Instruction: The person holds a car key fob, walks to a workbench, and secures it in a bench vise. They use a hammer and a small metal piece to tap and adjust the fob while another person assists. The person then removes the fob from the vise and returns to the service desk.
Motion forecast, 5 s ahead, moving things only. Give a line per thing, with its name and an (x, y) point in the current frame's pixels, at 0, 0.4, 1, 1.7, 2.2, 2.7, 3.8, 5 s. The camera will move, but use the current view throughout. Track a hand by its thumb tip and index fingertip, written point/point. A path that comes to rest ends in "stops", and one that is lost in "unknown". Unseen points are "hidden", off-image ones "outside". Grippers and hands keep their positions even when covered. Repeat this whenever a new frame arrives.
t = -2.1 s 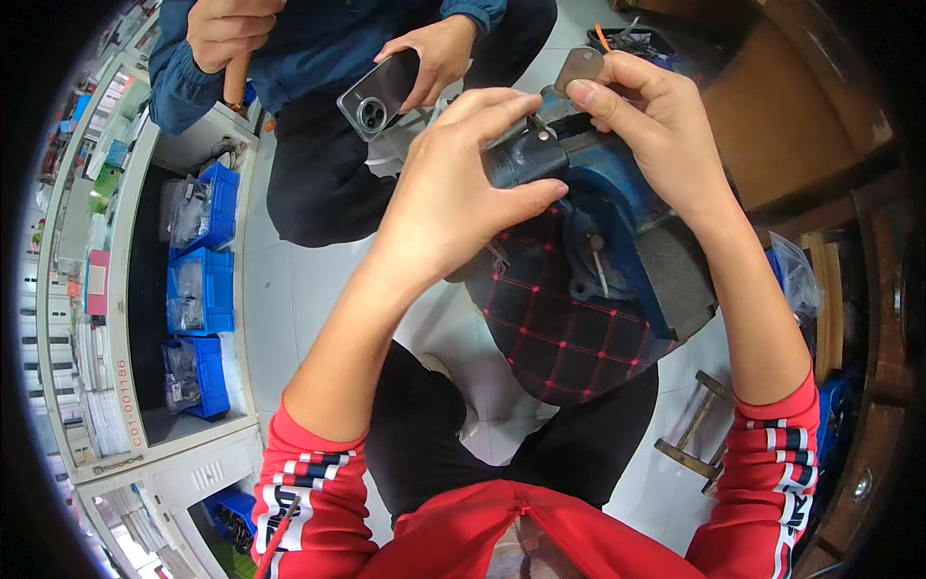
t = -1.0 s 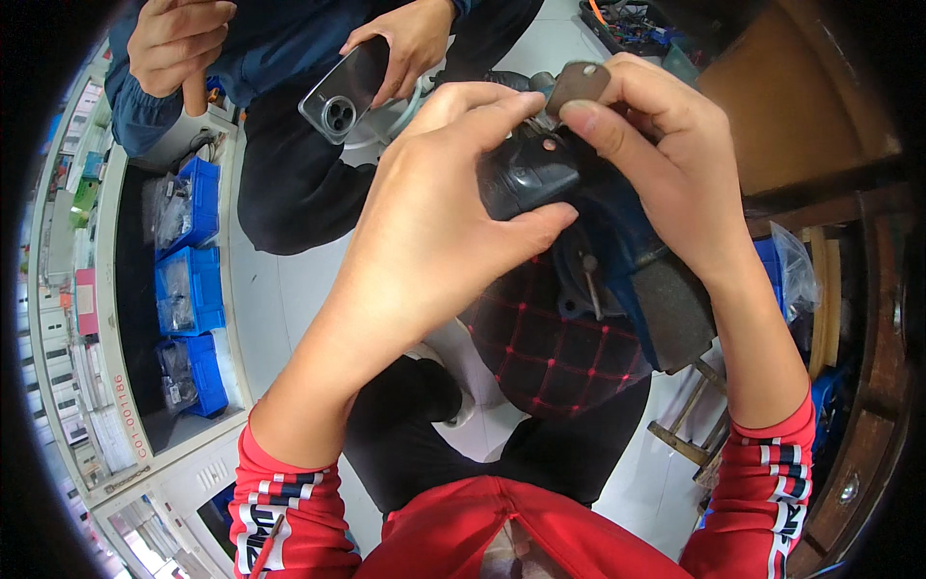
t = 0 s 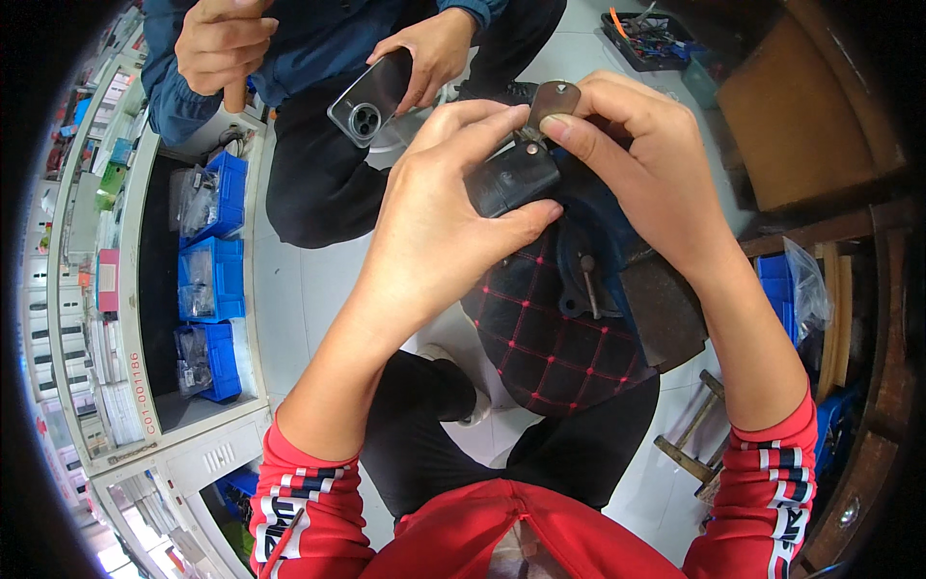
small flat metal piece: (553, 104) (540, 107) (542, 97) (540, 98) (538, 103) (538, 108) (535, 103) (534, 100)
left hand: (546, 212)/(519, 115) (534, 207)/(504, 111) (545, 196)/(508, 110) (534, 187)/(514, 115) (538, 189)/(508, 118) (543, 193)/(505, 113) stops
right hand: (556, 124)/(585, 130) (550, 121)/(573, 118) (546, 119)/(565, 111) (545, 120)/(567, 113) (544, 119)/(564, 111) stops

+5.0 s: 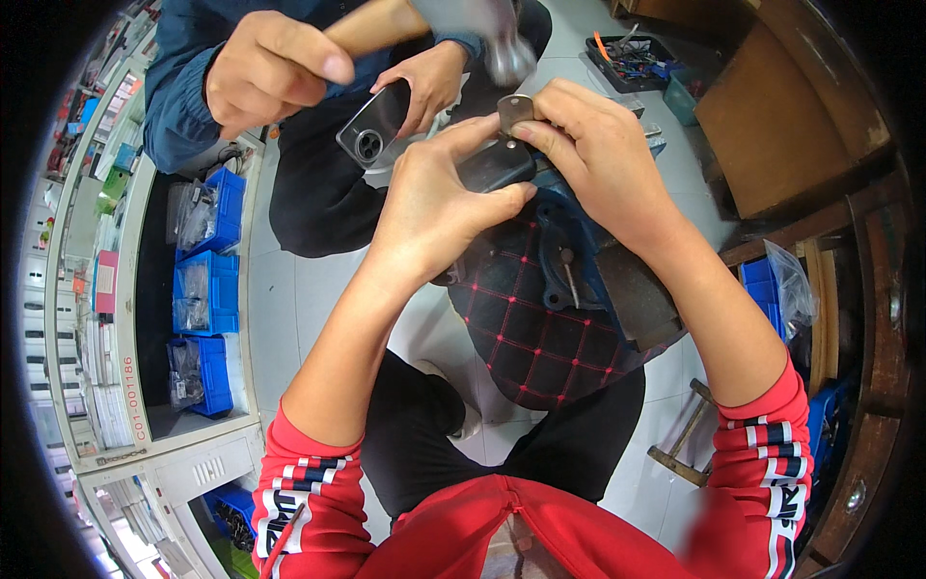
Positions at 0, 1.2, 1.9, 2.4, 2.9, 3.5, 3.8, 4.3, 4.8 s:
black car key fob with keyring: (496, 166) (498, 167) (497, 167) (498, 167) (499, 166) (499, 167) (498, 166) (452, 143) (334, 215)
small flat metal piece: (515, 113) (516, 112) (516, 115) (517, 111) (517, 112) (518, 112) (518, 112) (577, 71) (564, 83)
left hand: (525, 196)/(502, 129) (526, 194)/(496, 129) (524, 196)/(504, 128) (526, 196)/(498, 127) (528, 195)/(493, 127) (527, 196)/(492, 128) (528, 194)/(493, 126) (465, 161)/(473, 105) (237, 201)/(410, 98)

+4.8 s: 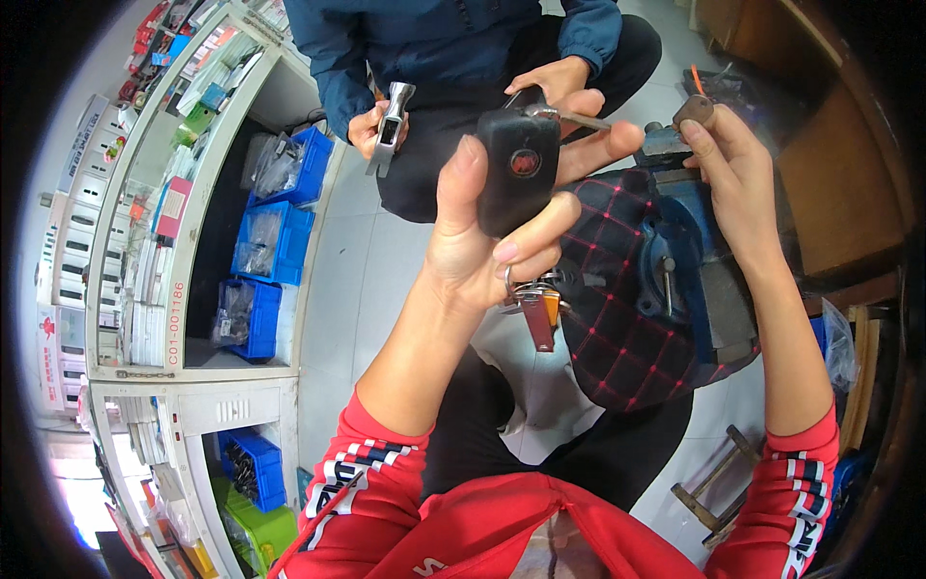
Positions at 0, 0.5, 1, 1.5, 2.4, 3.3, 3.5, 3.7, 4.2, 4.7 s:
black car key fob with keyring: (517, 166) (539, 162) (556, 153) (586, 185) (619, 182) (643, 193) stops
small flat metal piece: (693, 113) (689, 118) (682, 118) (675, 114) (677, 131) (680, 155) stops
left hand: (440, 120)/(588, 90) (483, 169)/(592, 86) (534, 178)/(591, 84) (629, 242)/(620, 108) (625, 215)/(648, 126) (645, 213)/(657, 132) (651, 214)/(654, 133) (653, 213)/(651, 133) (651, 212)/(649, 135) (654, 212)/(655, 142)
right hand: (684, 123)/(683, 128) (681, 128)/(682, 130) (682, 126)/(683, 135) (680, 127)/(671, 124) (684, 143)/(678, 125) (683, 162)/(683, 152) stops

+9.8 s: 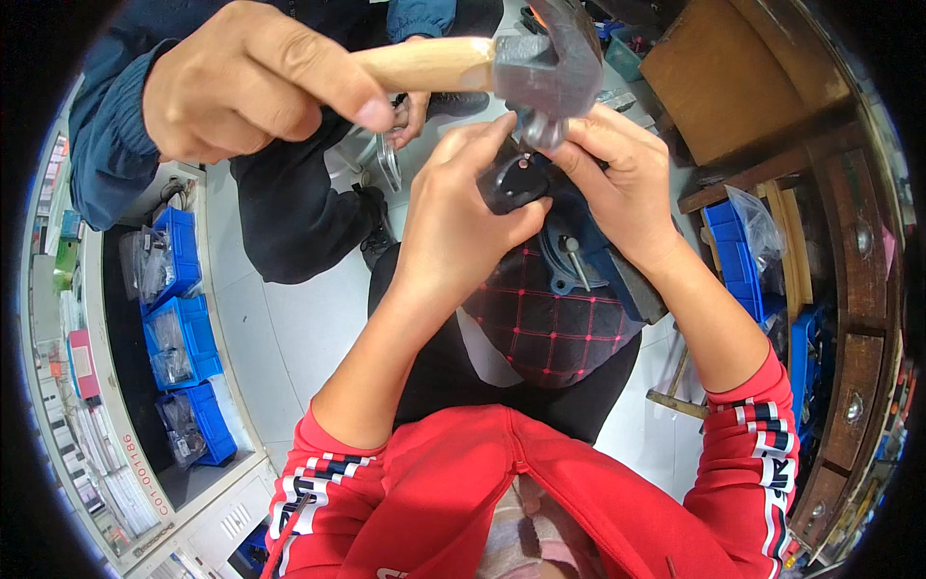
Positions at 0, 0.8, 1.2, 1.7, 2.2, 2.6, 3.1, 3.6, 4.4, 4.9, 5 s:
black car key fob with keyring: (514, 182) (512, 182) (508, 181) (448, 179) (292, 289) (264, 287) (265, 317) (472, 259) (492, 191) (503, 191) (500, 192)
small flat metal piece: (536, 134) (537, 134) (532, 132) (578, 89) (576, 91) (565, 93) (560, 94) (558, 85) (590, 122) (590, 136) (591, 140)
left hand: (535, 201)/(507, 118) (533, 203)/(506, 117) (533, 201)/(510, 122) (463, 193)/(466, 117) (160, 269)/(345, 91) (108, 259)/(296, 38) (170, 422)/(301, 38) (521, 250)/(427, 53) (530, 216)/(502, 113) (524, 226)/(534, 112) (521, 225)/(534, 113)
right hand: (542, 144)/(541, 123) (540, 146)/(539, 124) (535, 142)/(534, 121) (574, 101)/(565, 91) (573, 97)/(561, 87) (565, 99)/(551, 92) (559, 99)/(547, 90) (560, 95)/(548, 79) (595, 124)/(589, 110) (599, 152)/(595, 133) (598, 158)/(594, 133)

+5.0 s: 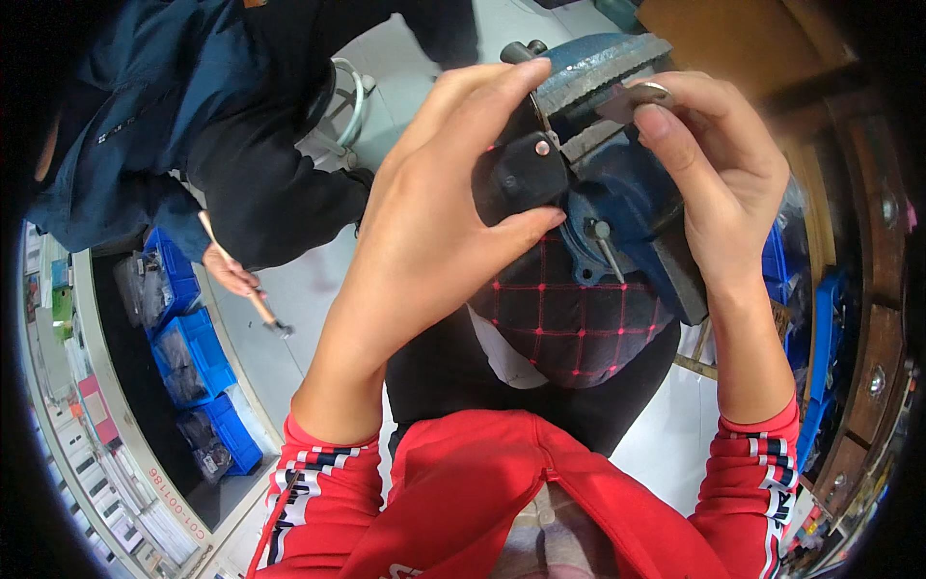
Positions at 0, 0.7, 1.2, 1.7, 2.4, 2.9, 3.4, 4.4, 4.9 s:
black car key fob with keyring: (519, 177) (524, 169) (526, 168) (527, 168) (544, 175) (501, 162) (501, 162) (501, 162) hidden
small flat metal piece: (632, 101) (583, 102) (564, 109) (567, 109) (556, 108) (640, 103) (646, 119) (763, 402) (699, 553)
left hand: (546, 212)/(553, 67) (545, 198)/(532, 70) (538, 198)/(529, 88) (542, 199)/(526, 81) (508, 264)/(526, 210) (565, 134)/(560, 55) (334, 192)/(324, 157) (510, 223)/(457, 143) (480, 200)/(442, 152)
right hand: (642, 124)/(636, 91) (606, 121)/(604, 85) (581, 119)/(571, 89) (583, 121)/(588, 105) (569, 120)/(585, 113) (653, 103)/(644, 103) (661, 114)/(645, 109) (778, 405)/(767, 397) (707, 549)/(704, 551)

